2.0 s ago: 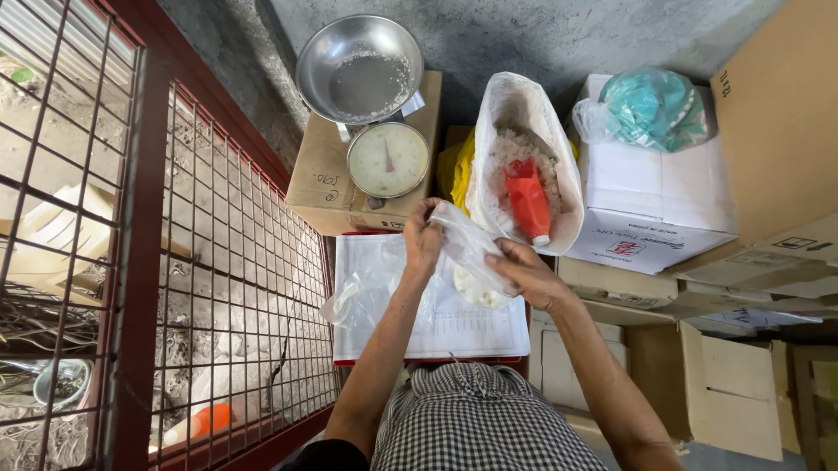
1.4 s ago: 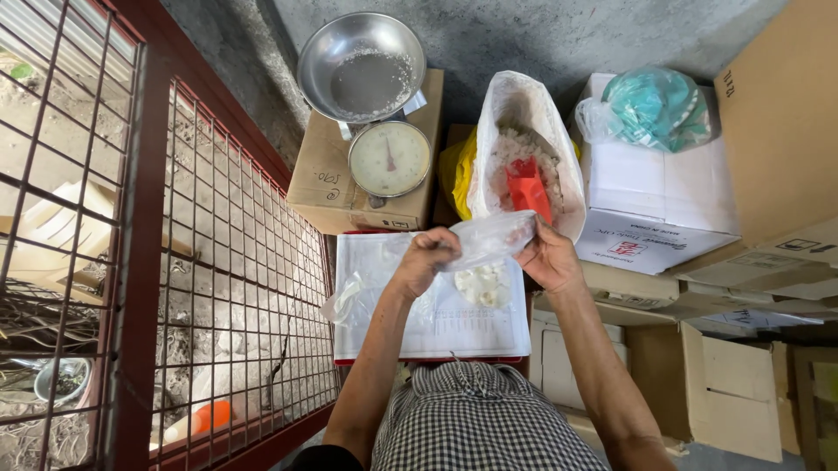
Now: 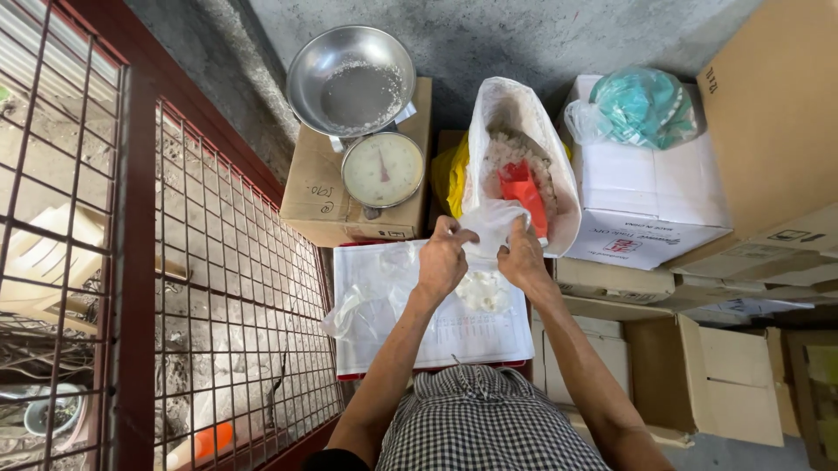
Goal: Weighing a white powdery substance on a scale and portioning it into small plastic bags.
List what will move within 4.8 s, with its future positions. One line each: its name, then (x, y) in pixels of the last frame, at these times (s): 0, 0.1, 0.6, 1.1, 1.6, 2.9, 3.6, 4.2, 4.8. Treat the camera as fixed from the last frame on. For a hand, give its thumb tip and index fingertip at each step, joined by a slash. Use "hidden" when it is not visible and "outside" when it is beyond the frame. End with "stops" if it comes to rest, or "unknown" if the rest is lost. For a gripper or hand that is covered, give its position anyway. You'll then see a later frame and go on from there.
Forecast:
clear plastic bag: (488, 228) (479, 235) (460, 226) (455, 227) (454, 234) (457, 231) (451, 226) (463, 145) (490, 129)
red plastic scoop: (522, 194) (522, 194) (522, 194) (513, 190) (543, 211) (515, 181) (504, 179) (535, 182) (565, 163)
left hand: (458, 250)/(477, 240) (450, 244)/(464, 219) (435, 234)/(433, 202) (430, 239)/(424, 208) (432, 241)/(426, 217) (447, 226)/(439, 207) (440, 224)/(434, 203) (448, 154)/(439, 114) (473, 132)/(467, 89)
right hand: (503, 249)/(517, 218) (506, 249)/(511, 214) (517, 236)/(514, 222) (517, 226)/(527, 197) (557, 199)/(560, 188) (522, 197)/(525, 187) (514, 184)/(518, 179) (540, 196)/(560, 187) (578, 179)/(594, 176)

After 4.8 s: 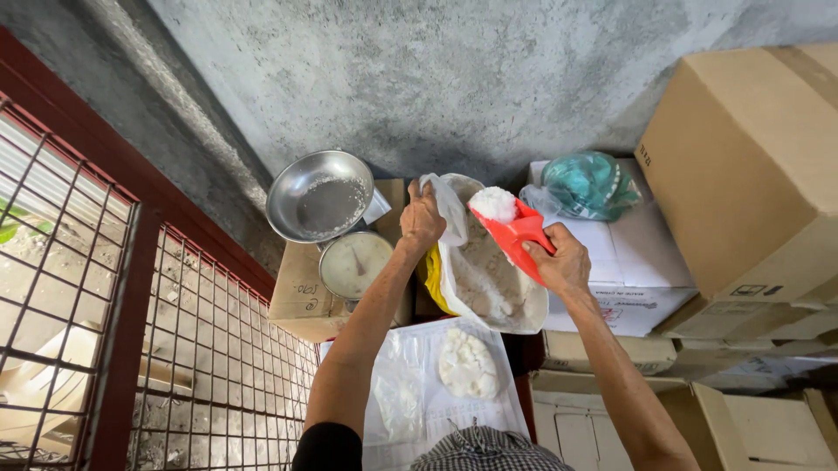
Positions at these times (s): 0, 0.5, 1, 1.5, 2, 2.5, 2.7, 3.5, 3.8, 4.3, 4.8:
clear plastic bag: (449, 209) (471, 206) (485, 204) (473, 191) (457, 200) (414, 194) (408, 208) (315, 169) (313, 181) (317, 189) (314, 196)
red plastic scoop: (513, 232) (502, 250) (504, 244) (505, 229) (488, 218) (445, 222) (440, 220) (351, 174) (347, 185) (328, 174) (321, 172)
left hand: (435, 214)/(424, 180) (459, 210)/(474, 186) (475, 233)/(494, 215) (475, 241)/(460, 228) (472, 256)/(466, 250) (417, 232)/(420, 229) (430, 251)/(431, 248) (308, 193)/(310, 191) (303, 205)/(305, 206) (300, 206)/(300, 201) (296, 204)/(294, 191)
right hand: (527, 244)/(541, 240) (509, 261)/(524, 254) (503, 252)/(517, 249) (509, 230)/(522, 230) (489, 214)/(500, 212) (449, 223)/(459, 220) (443, 221)/(454, 216) (355, 167)/(367, 158) (349, 183)/(359, 166) (335, 162)/(323, 163) (317, 159)/(317, 166)

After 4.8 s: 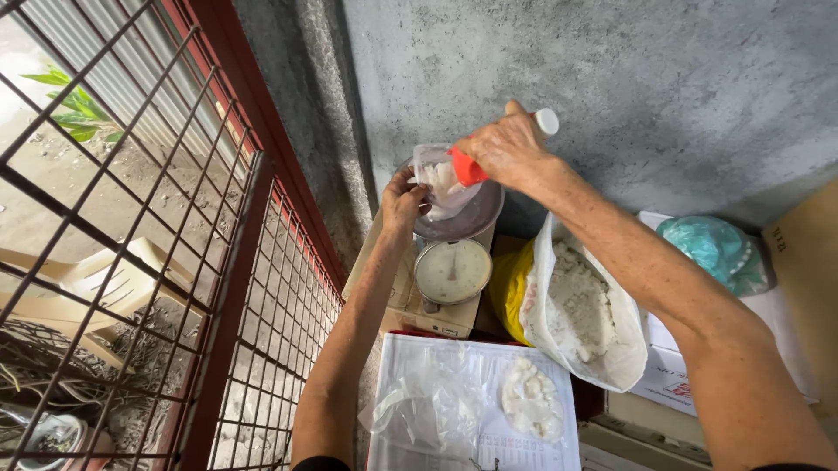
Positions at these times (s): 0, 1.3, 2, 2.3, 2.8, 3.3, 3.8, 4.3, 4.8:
clear plastic bag: (441, 182) (442, 180) (445, 178) (457, 171) stops
red plastic scoop: (473, 162) (481, 166) (503, 176) (585, 222) (597, 319) (584, 315) (564, 304) (554, 286) (570, 279)
left hand: (423, 184)/(422, 171) (428, 190)/(423, 172) (431, 197)/(430, 181) (435, 219)/(427, 197) (543, 328)/(530, 303) (541, 326)/(527, 308) (555, 324)/(534, 304) (554, 320)/(533, 301) (547, 322)/(532, 306)
right hand: (476, 149)/(470, 155) (489, 171)/(485, 174) (525, 191)/(532, 176) (606, 240)/(619, 236) (602, 343)/(621, 314) (592, 331)/(599, 313) (578, 317)/(579, 308) (564, 301)/(569, 288) (576, 292)/(588, 286)

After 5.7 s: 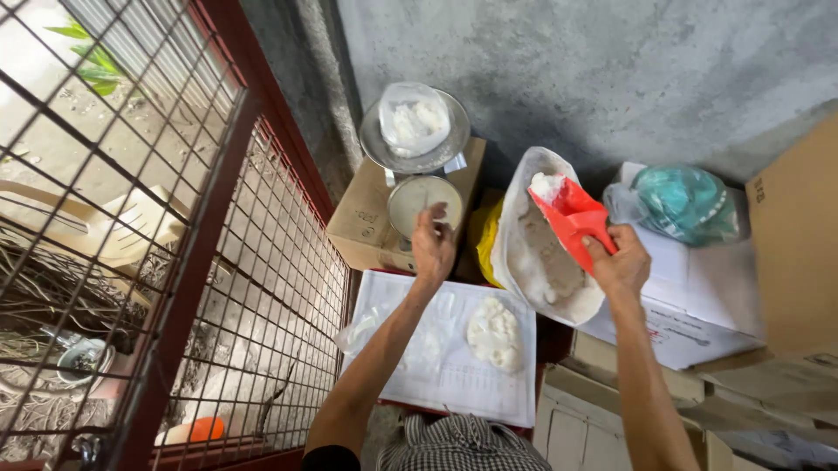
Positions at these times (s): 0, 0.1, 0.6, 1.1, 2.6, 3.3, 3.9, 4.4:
clear plastic bag: (414, 119) (414, 119) (397, 121) (399, 115) (416, 115) stops
red plastic scoop: (572, 220) (563, 199) (455, 112) (435, 91) (528, 135) (562, 247) (549, 251) (549, 251)
left hand: (447, 224)/(447, 206) (415, 206)/(413, 183) (379, 133)/(363, 120) (383, 127)/(374, 115) (374, 127)/(368, 116) (399, 184)/(394, 170) (522, 221)/(534, 223) (575, 243)/(568, 222)
right hand: (586, 238)/(605, 236) (579, 216)/(600, 210) (459, 122)/(472, 101) (421, 98)/(417, 101) (529, 151)/(542, 150) (570, 247)/(582, 246) (655, 209)/(656, 175) (591, 198)/(562, 204)

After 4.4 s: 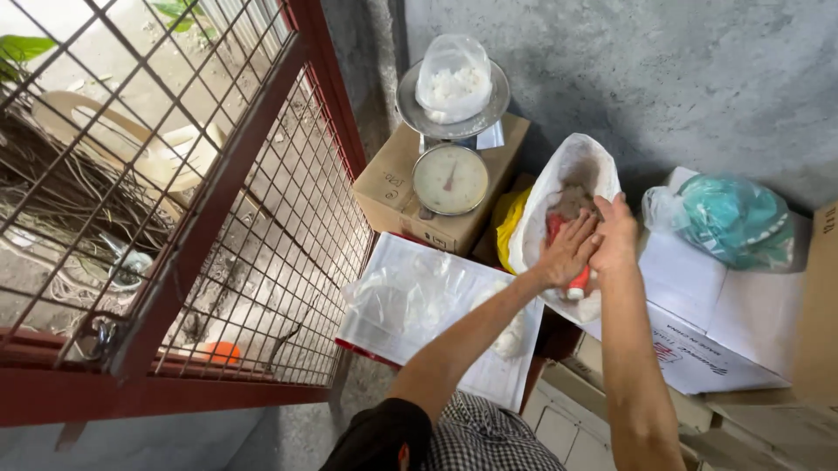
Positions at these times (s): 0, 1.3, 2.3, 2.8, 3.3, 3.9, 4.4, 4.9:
clear plastic bag: (454, 80) (457, 72) (455, 62) (453, 56) (460, 80) stops
crumpled clear plastic wrappers: (403, 296) (403, 296) (403, 296) (403, 296) (403, 296) (432, 280) (428, 272) (388, 195)
left hand: (593, 241)/(592, 218) (427, 60)/(429, 67) (411, 39)/(407, 39) (388, 3)/(389, 5) (405, 189)/(409, 193) (423, 288)/(409, 263) (429, 279)/(428, 269) (385, 198)/(381, 182)
right hand: (623, 198)/(591, 199) (484, 46)/(491, 47) (482, 33)/(485, 39) outside/(506, 4) (481, 202)/(484, 197) (430, 293)/(460, 274) (427, 285)/(427, 273) (439, 241)/(448, 223)

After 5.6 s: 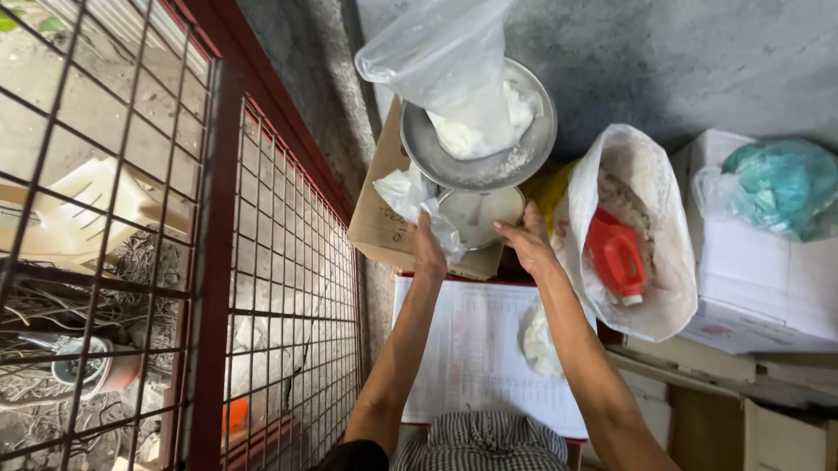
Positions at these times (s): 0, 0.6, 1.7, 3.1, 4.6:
clear plastic bag: (452, 79) (452, 79) (452, 79) (452, 79) (535, 256)
dial scale with steel bowl: (479, 167) (494, 219) (523, 340) (520, 339) (555, 390)
crumpled clear plastic wrappers: (416, 207) (433, 261) (449, 367) (423, 180) (472, 271)
left hand: (424, 212)/(425, 205) (419, 252)/(428, 242) (453, 356)/(463, 359) (429, 183)/(401, 177) (545, 302)/(529, 289)
right hand: (495, 223)/(508, 205) (506, 289)/(517, 262) (537, 390)/(547, 355) (537, 377)/(539, 362) (559, 320)/(562, 301)

